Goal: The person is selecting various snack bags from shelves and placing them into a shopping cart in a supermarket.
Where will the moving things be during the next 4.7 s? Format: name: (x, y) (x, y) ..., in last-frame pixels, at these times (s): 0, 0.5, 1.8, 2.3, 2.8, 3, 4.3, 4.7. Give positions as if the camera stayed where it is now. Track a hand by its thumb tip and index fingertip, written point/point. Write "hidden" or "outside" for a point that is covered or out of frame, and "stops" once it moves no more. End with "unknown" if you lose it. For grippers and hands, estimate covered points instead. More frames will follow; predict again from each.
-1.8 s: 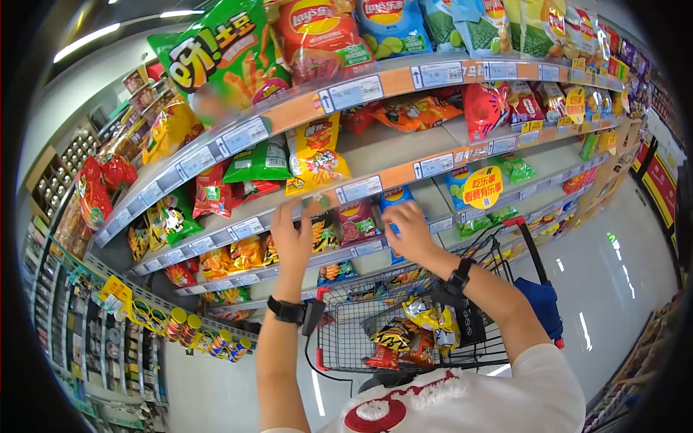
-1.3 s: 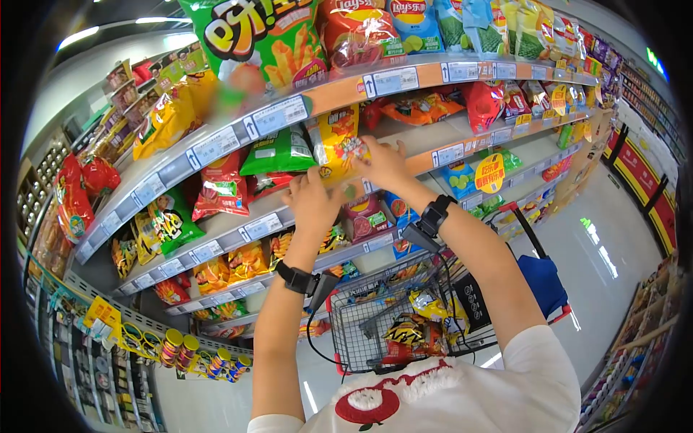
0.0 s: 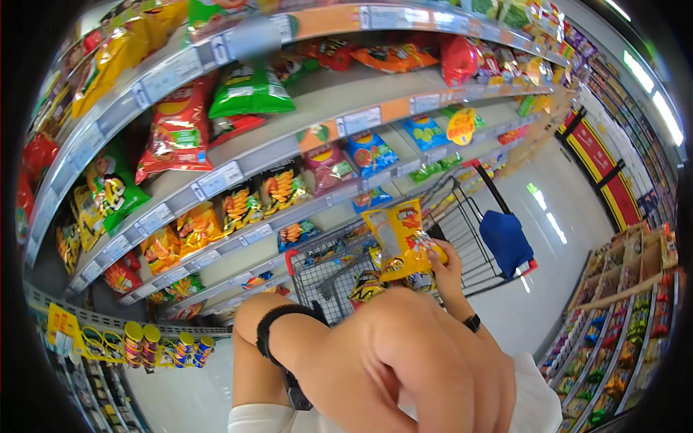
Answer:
yellow snack bag with cartoon print: (401, 238) (395, 242) (367, 277) (358, 274) stops
green snack bag with white label: (249, 92) (249, 92) (249, 92) (249, 92) (264, 80) (283, 74) (392, 268) (397, 284)
left hand: outside (371, 322)/(352, 361) (356, 276)/(350, 269) (254, 126)/(244, 102) (245, 112)/(228, 85) (260, 102)/(243, 74) (390, 302)/(379, 285) (384, 300)/(385, 291)
right hand: (429, 252)/(431, 243) (424, 254)/(426, 245) (391, 276)/(392, 274) (333, 120)/(329, 112) (287, 103)/(295, 82) (309, 91)/(311, 76) (409, 294)/(410, 289) (410, 291)/(415, 291)

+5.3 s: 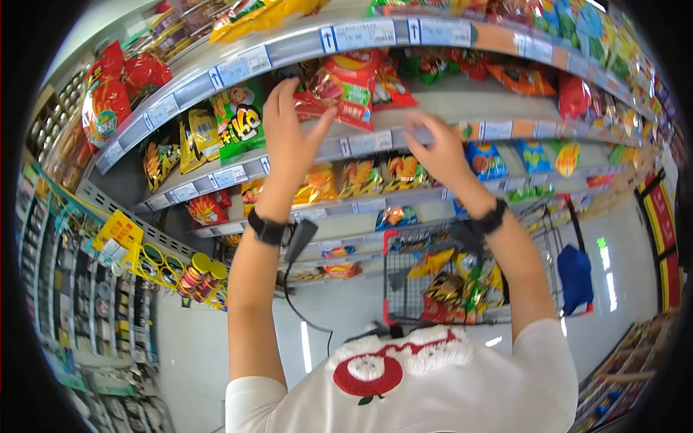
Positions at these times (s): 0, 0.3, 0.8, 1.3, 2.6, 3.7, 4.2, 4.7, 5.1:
red Oishi snack bag: (344, 87) (349, 86) (451, 173) (480, 246) (497, 268) stops
red tomato potato-stick bag: (390, 87) (390, 87) (390, 87) (390, 87) (390, 87) (380, 81) (456, 116) (446, 241) (426, 272)
left hand: (329, 112)/(301, 85) (339, 115)/(314, 85) (407, 226)/(410, 177) (478, 262)/(477, 243) (455, 242)/(457, 235) (351, 109)/(341, 108) (399, 164)/(393, 157) (421, 274)/(421, 267) (405, 281)/(407, 280)
right hand: (406, 139)/(411, 120) (353, 128)/(378, 90) (458, 230)/(486, 179) (497, 258)/(500, 254) (464, 268)/(470, 260) (407, 95)/(414, 79) (495, 167)/(504, 148) (480, 264)/(484, 252) (442, 290)/(445, 284)

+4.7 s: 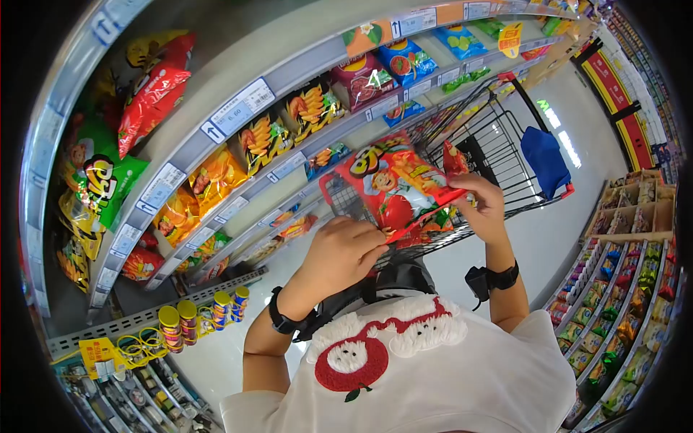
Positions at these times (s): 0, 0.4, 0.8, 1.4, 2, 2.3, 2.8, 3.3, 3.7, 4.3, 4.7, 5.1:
red tomato potato-stick bag: (396, 184) (383, 204) (386, 217) (370, 225) (370, 225) (370, 225) (370, 225) (370, 225) hidden hidden hidden hidden
red potato-stick bag: (155, 92) (155, 92) (155, 92) (155, 92) (165, 84) (172, 87) (432, 136) (405, 187) (391, 199) (376, 220) stops
left hand: (383, 246)/(378, 239) (364, 228)/(366, 224) (376, 250)/(374, 250) (333, 173)/(327, 154) (134, 148)/(114, 127) (122, 169)/(98, 146) (372, 190)/(373, 153) (388, 195)/(385, 182) (392, 228)/(383, 208) (301, 213)/(299, 195) (98, 242)/(80, 235) (93, 229)/(68, 221)
right hand: (449, 199)/(450, 184) (408, 219)/(408, 211) (411, 234)/(412, 233) (383, 189)/(378, 180) (167, 93)/(170, 69) (156, 93)/(164, 62) (478, 147)/(499, 122) (426, 195)/(427, 185) (417, 222)/(414, 218) (312, 226)/(308, 217) (119, 191)/(114, 158) (88, 198)/(86, 157)

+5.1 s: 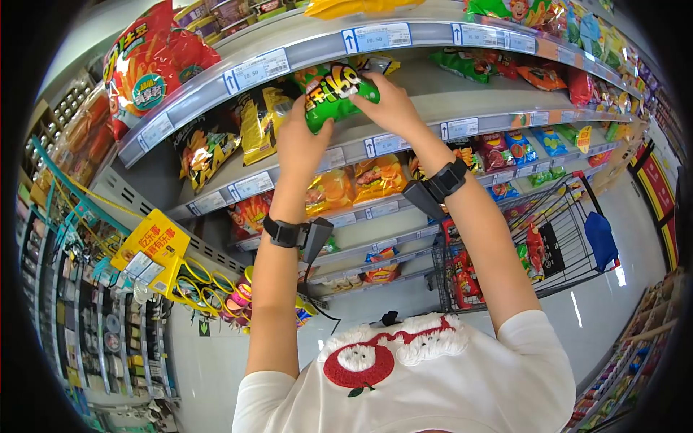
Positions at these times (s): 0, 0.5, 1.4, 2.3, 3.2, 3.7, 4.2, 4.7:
green potato-stick bag: (336, 91) (426, 152) (512, 234) (489, 235) stops
yellow snack bag with black stripes: (263, 122) (263, 122) (263, 122) (263, 122) (271, 119) (292, 109) (421, 253) (527, 246)
left hand: (330, 121)/(305, 98) (428, 215)/(416, 136) (496, 243)/(501, 227) (389, 284)/(392, 273) (268, 150)/(241, 136) (273, 148)/(249, 121) (401, 284)/(396, 244) (515, 247)/(518, 234)
right hand: (353, 99)/(366, 78) (466, 167)/(476, 140) (512, 255)/(519, 246) (451, 259)/(452, 253) (298, 138)/(299, 104) (321, 117)/(331, 83) (451, 282)/(464, 234) (539, 263)/(546, 250)

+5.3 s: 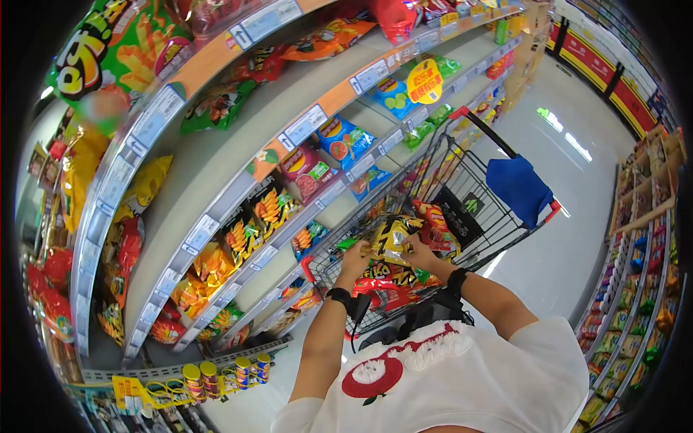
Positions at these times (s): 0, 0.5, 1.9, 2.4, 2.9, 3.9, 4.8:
red potato-stick bag: (127, 245) (127, 245) (128, 247) (118, 300) (244, 387) (427, 225) (411, 250)
left hand: (371, 255)/(368, 244) (345, 305)/(340, 286) (131, 272)/(129, 270) (126, 326)/(121, 318) (240, 405)/(232, 396) (412, 241)/(407, 238) (295, 322)/(294, 314)
right hand: (401, 256)/(406, 242) (363, 290)/(365, 274) (133, 249)/(141, 231) (125, 305)/(123, 291) (275, 391)/(280, 379) (444, 241)/(440, 238) (338, 288)/(332, 278)

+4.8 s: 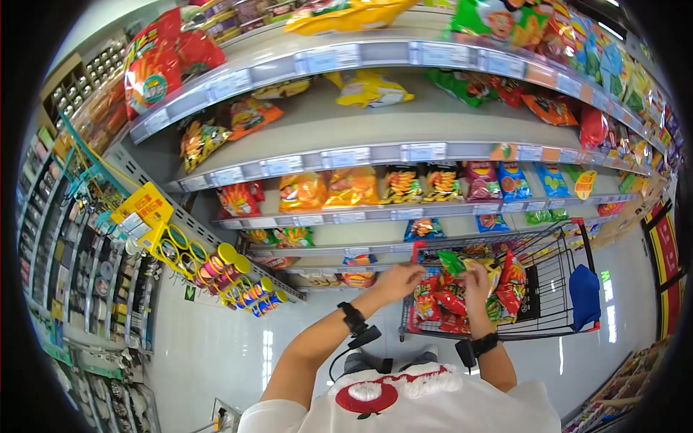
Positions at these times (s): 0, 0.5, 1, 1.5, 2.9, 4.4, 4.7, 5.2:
yellow snack bag with white label: (370, 89) (370, 89) (371, 93) (359, 102) (548, 278) (544, 249) stops
dark green snack bag: (462, 87) (462, 87) (462, 87) (462, 87) (462, 87) (462, 87) (469, 100) (473, 97)
left hand: (420, 278)/(421, 272) (309, 199)/(311, 190) (340, 114)/(331, 92) (320, 113)/(314, 99) (533, 269)/(537, 262) (492, 119)/(478, 100) (485, 116)/(463, 96) (483, 114)/(464, 93)
right hand: (468, 275)/(469, 264) (367, 180)/(363, 174) (384, 102)/(393, 76) (378, 108)/(388, 82) (546, 300)/(560, 292) (502, 104)/(501, 91) (490, 108)/(490, 88) (487, 113)/(493, 101)

